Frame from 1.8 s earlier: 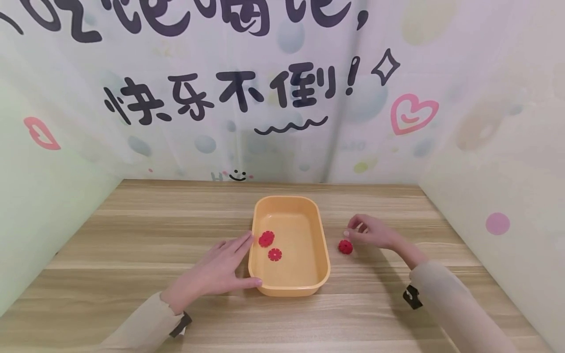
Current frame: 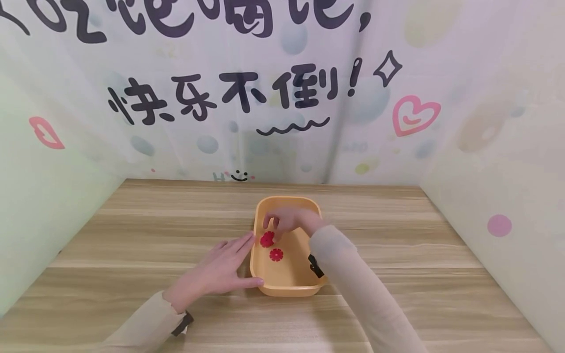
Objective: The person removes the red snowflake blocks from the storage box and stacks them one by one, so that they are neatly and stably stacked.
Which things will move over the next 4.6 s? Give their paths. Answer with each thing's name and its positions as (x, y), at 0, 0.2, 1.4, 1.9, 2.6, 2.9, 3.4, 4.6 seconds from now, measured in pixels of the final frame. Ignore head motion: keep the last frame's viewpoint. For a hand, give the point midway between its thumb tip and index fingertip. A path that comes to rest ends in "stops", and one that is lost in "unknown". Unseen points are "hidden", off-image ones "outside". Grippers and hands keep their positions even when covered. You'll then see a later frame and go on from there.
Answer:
red snowflake block: (267, 240) (267, 240) (269, 225) (280, 210) (310, 216) (330, 220) (345, 230) (347, 246)
right hand: (269, 235) (268, 239) (270, 228) (281, 213) (309, 218) (330, 222) (345, 231) (347, 248)

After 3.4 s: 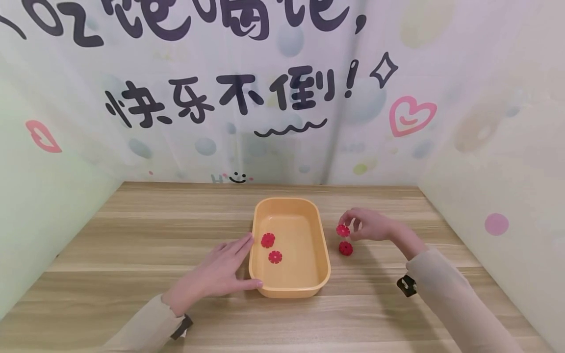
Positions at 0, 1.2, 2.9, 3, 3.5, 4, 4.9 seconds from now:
red snowflake block: (343, 230) (346, 246) stops
right hand: (343, 232) (346, 249) stops

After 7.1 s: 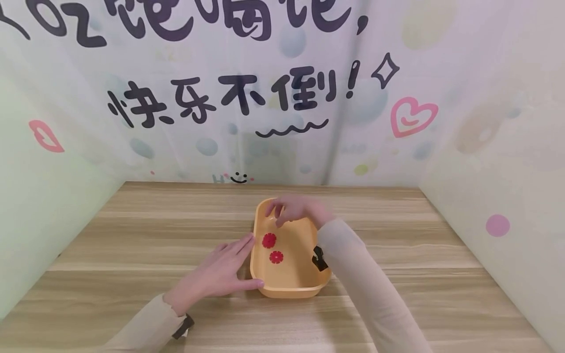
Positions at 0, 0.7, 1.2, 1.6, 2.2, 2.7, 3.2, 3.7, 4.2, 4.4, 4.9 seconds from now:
red snowflake block: (268, 241) (268, 241) (268, 241) (268, 241) (270, 223) (277, 223) (300, 230) (328, 231) (348, 239) (349, 242) (350, 246)
right hand: (271, 221) (269, 243) (268, 244) (267, 243) (270, 226) (278, 225) (301, 232) (328, 233) (347, 241) (349, 245) (350, 248)

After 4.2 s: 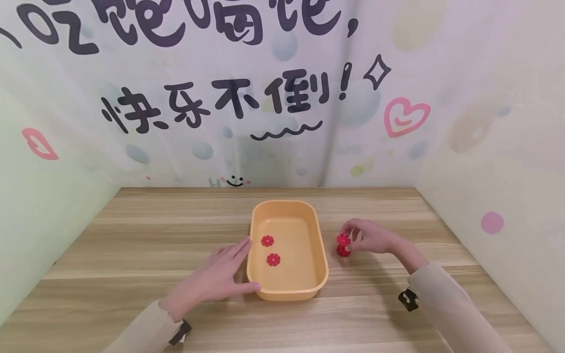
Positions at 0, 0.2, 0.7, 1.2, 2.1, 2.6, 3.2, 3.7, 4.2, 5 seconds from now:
right hand: (342, 242) (345, 245) (346, 249) (343, 251) (343, 251) (343, 251) (343, 251) (343, 244) (330, 208) (274, 210)

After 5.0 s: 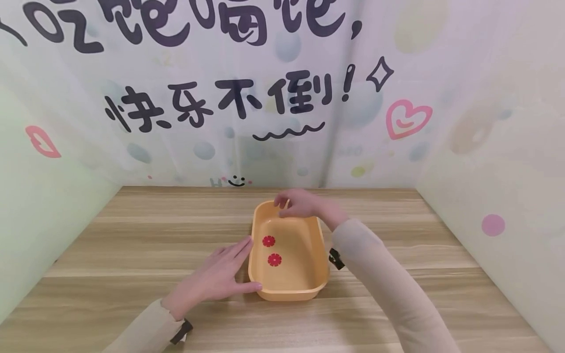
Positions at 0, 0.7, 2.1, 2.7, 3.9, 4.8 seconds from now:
red snowflake block: (268, 241) (268, 241) (270, 241) (268, 239) (287, 223) (310, 231)
right hand: (276, 210) (267, 231) (269, 244) (268, 242) (285, 226) (308, 232)

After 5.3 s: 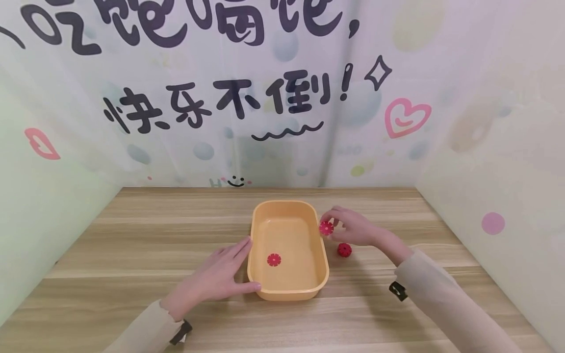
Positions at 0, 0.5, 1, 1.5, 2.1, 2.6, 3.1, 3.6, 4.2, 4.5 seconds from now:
red snowflake block: (326, 228) (340, 235) (346, 243) (345, 248) stops
right hand: (324, 230) (336, 237) (345, 246) (344, 249) (343, 250) (342, 250) (342, 251) (344, 245) (332, 215) (317, 206)

